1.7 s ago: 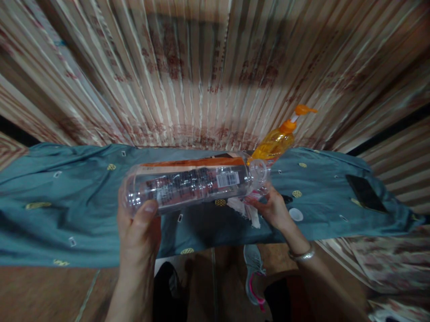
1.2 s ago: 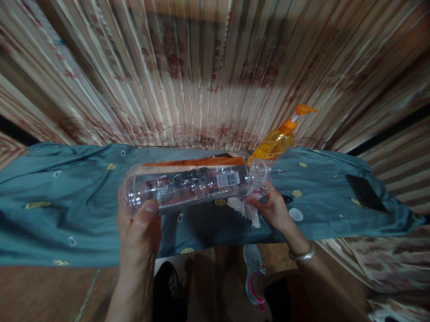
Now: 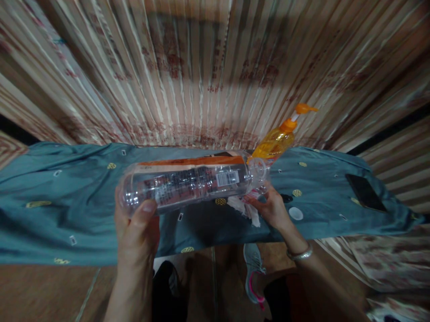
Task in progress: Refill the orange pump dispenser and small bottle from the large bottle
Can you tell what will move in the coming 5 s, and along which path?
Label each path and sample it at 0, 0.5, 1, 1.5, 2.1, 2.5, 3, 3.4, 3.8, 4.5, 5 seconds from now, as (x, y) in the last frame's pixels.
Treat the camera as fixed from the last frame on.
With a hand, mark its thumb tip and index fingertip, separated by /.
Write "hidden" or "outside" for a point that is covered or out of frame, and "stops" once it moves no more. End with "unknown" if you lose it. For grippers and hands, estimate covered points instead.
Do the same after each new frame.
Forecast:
left hand: (158, 195)/(144, 174) (160, 196)/(144, 168) (160, 195)/(144, 169) (159, 196)/(147, 172) (161, 198)/(145, 168) (163, 198)/(144, 165) (163, 198)/(145, 168) (160, 199)/(144, 171) (163, 197)/(142, 163) (160, 198)/(146, 170) (160, 200)/(145, 175)

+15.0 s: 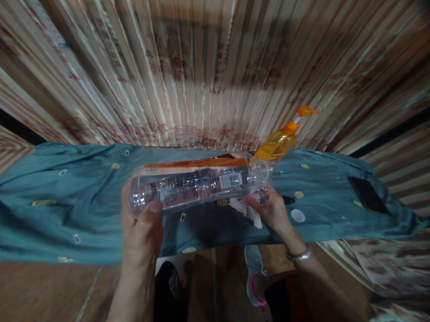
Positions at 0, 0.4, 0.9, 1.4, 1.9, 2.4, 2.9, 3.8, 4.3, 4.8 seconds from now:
left hand: (161, 195)/(151, 173) (166, 195)/(152, 163) (162, 195)/(156, 171) (159, 196)/(154, 176) (159, 195)/(151, 166) (162, 194)/(149, 161) (164, 197)/(149, 161) (164, 199)/(153, 169) (165, 199)/(150, 163) (162, 199)/(153, 173)

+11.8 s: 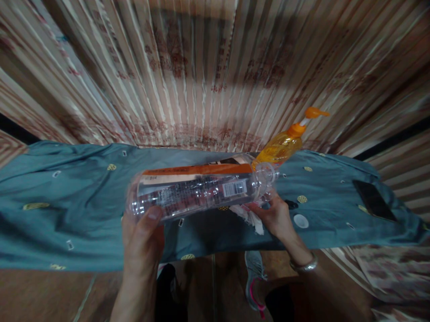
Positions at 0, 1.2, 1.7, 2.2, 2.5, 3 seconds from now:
large clear bottle with orange label: (196, 191) (189, 191) stops
left hand: (162, 200)/(150, 181) (144, 200)/(143, 180) (143, 205)/(136, 180) stops

